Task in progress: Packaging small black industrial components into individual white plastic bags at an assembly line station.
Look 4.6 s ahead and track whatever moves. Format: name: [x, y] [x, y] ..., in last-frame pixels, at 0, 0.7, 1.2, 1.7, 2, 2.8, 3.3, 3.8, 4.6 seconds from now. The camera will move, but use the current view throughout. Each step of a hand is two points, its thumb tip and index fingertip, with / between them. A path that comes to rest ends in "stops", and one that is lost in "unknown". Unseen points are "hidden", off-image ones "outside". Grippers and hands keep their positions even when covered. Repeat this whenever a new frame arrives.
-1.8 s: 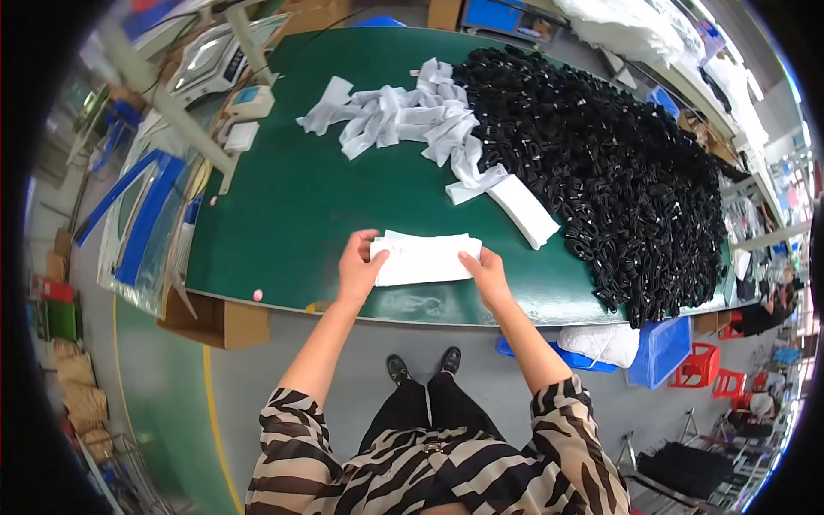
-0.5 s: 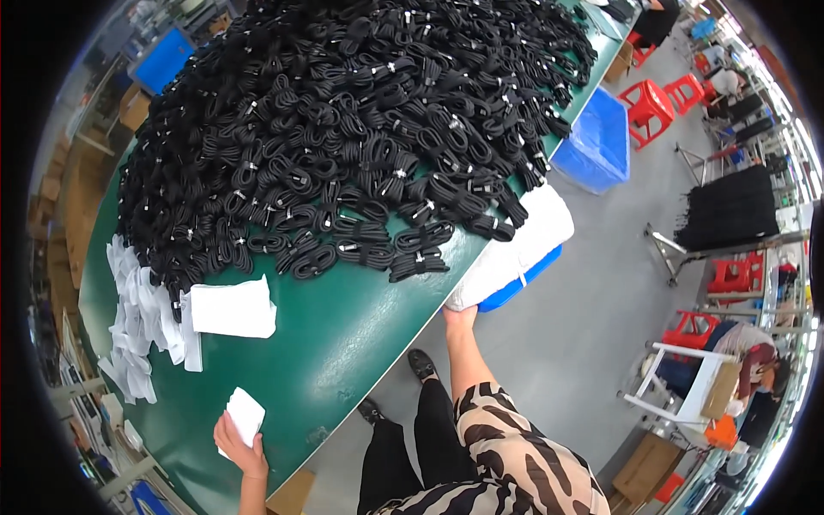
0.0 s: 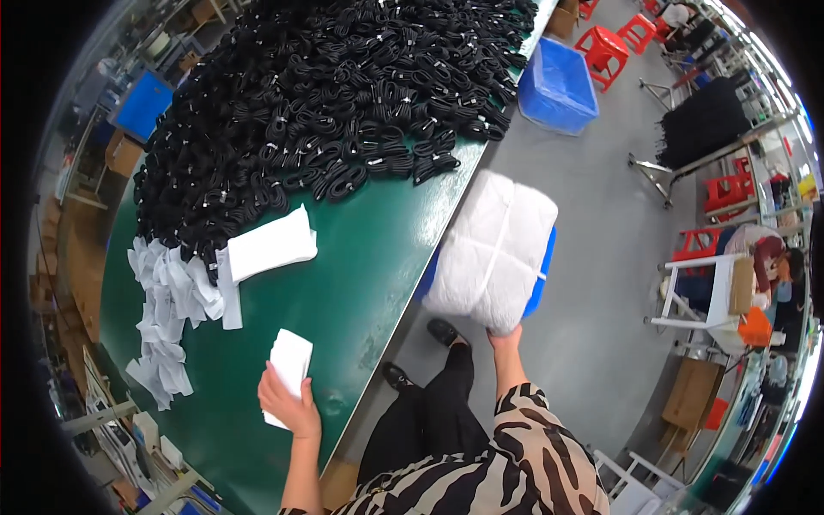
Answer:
stack of white bags: [287, 373] [300, 368] [303, 378] [305, 380] [304, 380] [307, 371] stops
thick stack of white bags: [272, 245] [272, 245] [272, 245] [272, 245] [272, 245] [272, 245] [261, 243] [224, 412] [233, 420]
blue plastic stool: [521, 286] [447, 335] hidden hidden hidden [396, 358] stops
white wrapped bundle: [492, 251] [480, 363] hidden hidden hidden hidden hidden hidden hidden
left hand: [305, 378]/[264, 365] [329, 370]/[282, 354] [335, 374]/[292, 360] [334, 375]/[294, 362] [334, 375]/[292, 362] [337, 367]/[294, 351] [339, 361]/[293, 351] [343, 358]/[298, 349] [344, 362]/[301, 354]
right hand: [511, 314]/[504, 300] [502, 336]/[501, 325] [456, 304]/[456, 298] [439, 283]/[437, 278] [455, 258]/[451, 255] [415, 291]/[403, 286] [297, 250]/[264, 211] [246, 398]/[211, 390] [218, 344]/[196, 327]

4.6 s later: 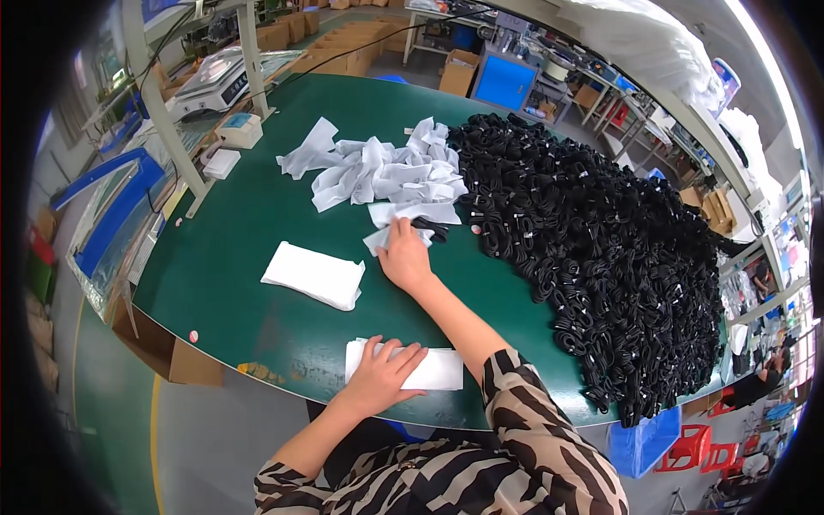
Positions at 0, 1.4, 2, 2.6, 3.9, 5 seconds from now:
coiled black cable: [430, 228] [499, 340] [486, 343] [494, 330] [491, 329] [492, 347]
left hand: [421, 393]/[423, 352] [425, 380]/[428, 365] [460, 453]/[463, 434] [477, 431]/[485, 425] [366, 459]/[370, 449] [453, 379]/[453, 375]
right hand: [381, 247]/[396, 220] [496, 347]/[505, 333] [480, 353]/[488, 337] [488, 337]/[496, 325] [487, 337]/[494, 325] [494, 352]/[494, 337]

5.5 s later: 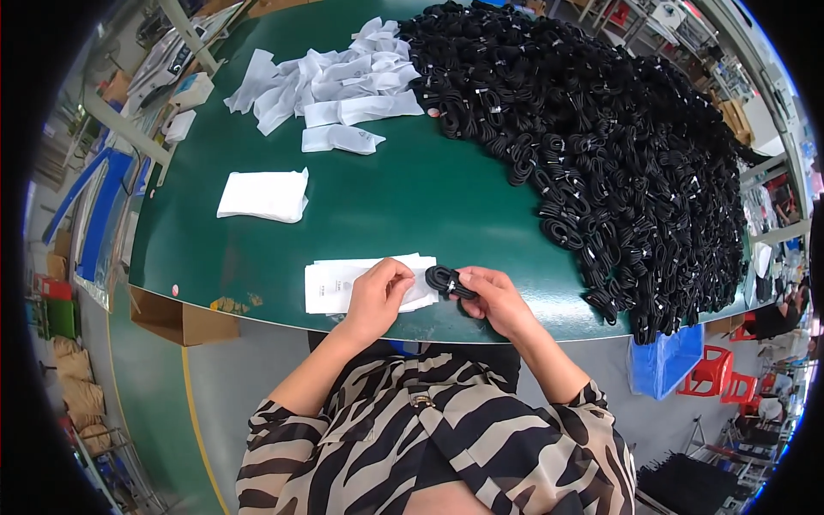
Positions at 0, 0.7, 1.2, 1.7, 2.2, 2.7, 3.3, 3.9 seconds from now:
coiled black cable: [449, 282] [442, 301] [406, 249] hidden hidden hidden hidden hidden
small white plastic bag: [409, 286] [412, 299] [384, 259] [332, 171] [321, 178] stops
heap of black cables: [599, 142] [599, 142] [599, 142] [599, 142] [634, 177] [637, 181] [636, 177] [651, 186]
left hand: [408, 280]/[406, 280] [419, 296]/[417, 293] [396, 241]/[394, 243] [292, 148]/[289, 139] [565, 339]/[607, 332] [594, 312]/[630, 302] [598, 310]/[630, 293] [598, 297]/[632, 278]
right hand: [464, 272]/[450, 282] [431, 312]/[436, 290] [405, 279]/[408, 257] [652, 296]/[678, 302] [668, 288]/[685, 299] [667, 235]/[689, 249] [695, 286]/[700, 298] [697, 265]/[699, 274]

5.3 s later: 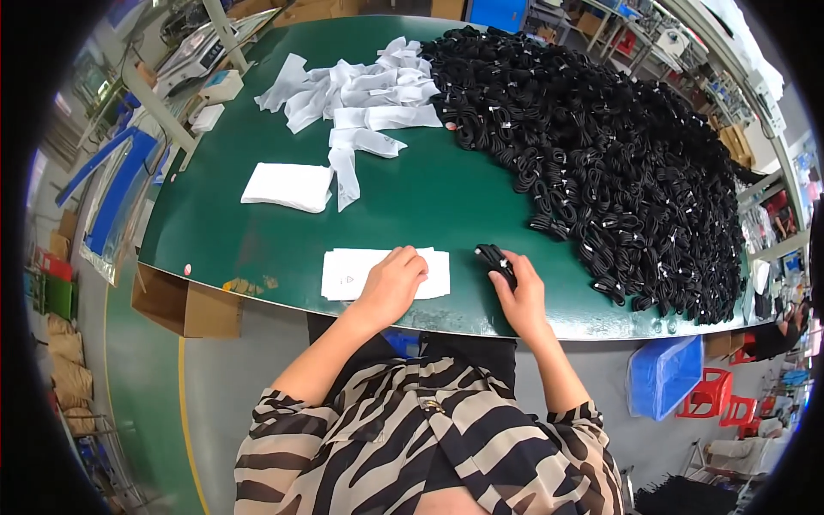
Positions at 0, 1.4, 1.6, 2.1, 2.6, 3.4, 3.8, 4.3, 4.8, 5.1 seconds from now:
coiled black cable: [497, 263] [456, 277] hidden hidden hidden hidden hidden hidden hidden hidden
small white plastic bag: hidden [427, 281] [433, 268] [365, 167] [382, 168] stops
coiled black cable: hidden hidden hidden [538, 236] [470, 273] [459, 284] [460, 281] hidden hidden hidden
small white plastic bag: hidden hidden hidden hidden hidden [416, 302] [413, 307] [387, 337] stops
left hand: [426, 276]/[423, 270] [438, 272]/[432, 270] [437, 259]/[430, 258] [344, 152]/[340, 145] [427, 281]/[423, 276] [436, 278]/[433, 275] [452, 269]/[448, 269] [452, 229]/[459, 233] [391, 348]/[392, 351] [391, 328]/[386, 312]
right hand: [494, 273]/[502, 251] [456, 290]/[466, 278] [458, 287]/[461, 271] [540, 246]/[548, 230] [479, 286]/[482, 258] [460, 298]/[474, 280] [458, 296]/[466, 284] [448, 266]/[449, 260] [448, 261]/[450, 259] [455, 252]/[457, 256]

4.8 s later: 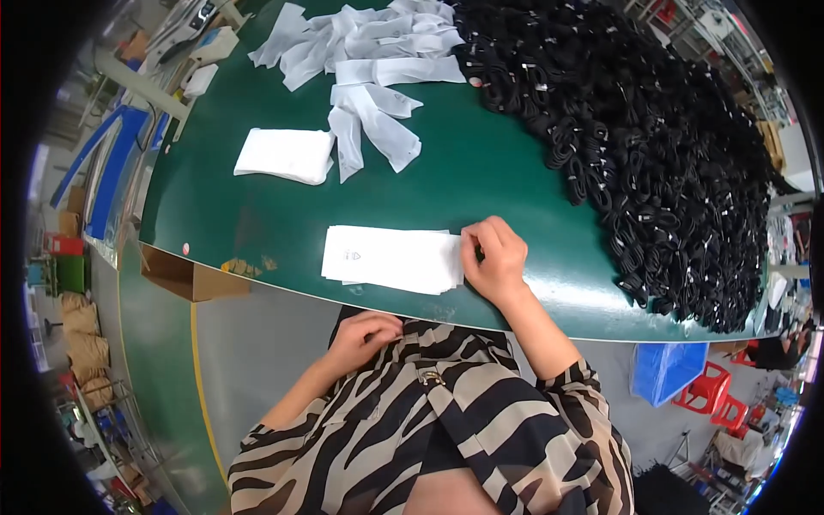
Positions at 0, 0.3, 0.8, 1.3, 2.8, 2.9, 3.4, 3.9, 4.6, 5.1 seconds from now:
coiled black cable: hidden hidden hidden hidden hidden hidden hidden [433, 249] [270, 315] hidden
small white plastic bag: [397, 294] [397, 294] [397, 294] [397, 294] [397, 294] [397, 294] [414, 272] [424, 273] [266, 333] [328, 391]
left hand: [397, 330]/[397, 332] [399, 302]/[394, 284] [374, 295]/[377, 294] [436, 283]/[435, 283] [338, 404]/[349, 399] [319, 396]/[323, 393] [299, 390]/[304, 394] [294, 385]/[302, 392] [302, 365]/[281, 362] [341, 373]/[312, 345]
right hand: [463, 243]/[466, 243] [472, 232]/[473, 237] [502, 208]/[505, 213] [516, 217]/[520, 218] [406, 292]/[409, 294] [416, 281]/[421, 280] [417, 257]/[428, 255] [426, 265]/[431, 266] [279, 331]/[269, 310] [331, 376]/[318, 377]

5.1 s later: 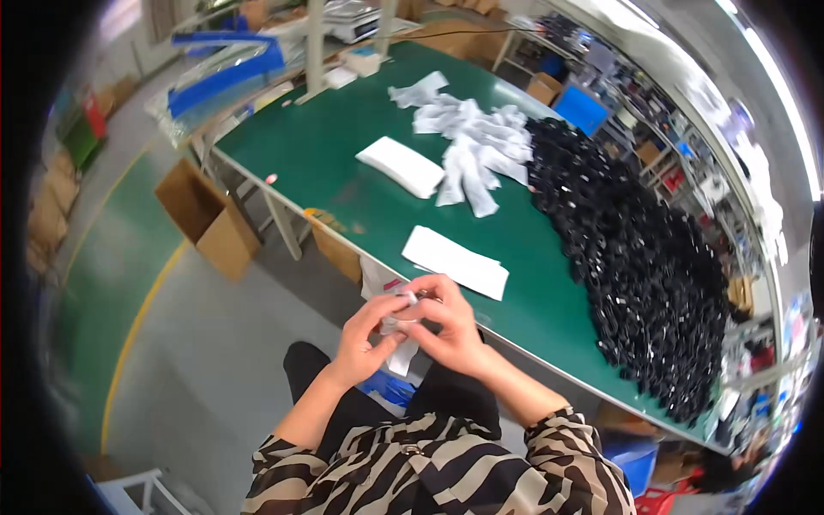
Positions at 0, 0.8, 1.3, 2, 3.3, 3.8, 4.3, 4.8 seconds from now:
thick stack of white bags: [400, 166] [400, 166] [385, 170] [351, 165] stops
small white plastic bag: [402, 330] [496, 222] [483, 167] hidden hidden hidden hidden hidden
coiled black cable: hidden hidden hidden hidden hidden hidden [519, 165] [513, 208]
pile of filled white bags: [470, 125] [470, 125] [472, 122] [460, 124] [427, 123] stops
left hand: [398, 333]/[393, 294] [486, 213]/[482, 181] [406, 203]/[415, 174] [433, 242]/[461, 219] [353, 363]/[353, 349] [397, 342]/[399, 330] [461, 232]/[465, 224] [457, 277]/[463, 273]
right hand: [403, 322]/[400, 313] [499, 246]/[503, 226] [472, 168]/[497, 156] [488, 127]/[499, 129] [470, 120]/[471, 113] [516, 170]/[519, 159] [513, 186]/[518, 170] [517, 215]/[524, 209]

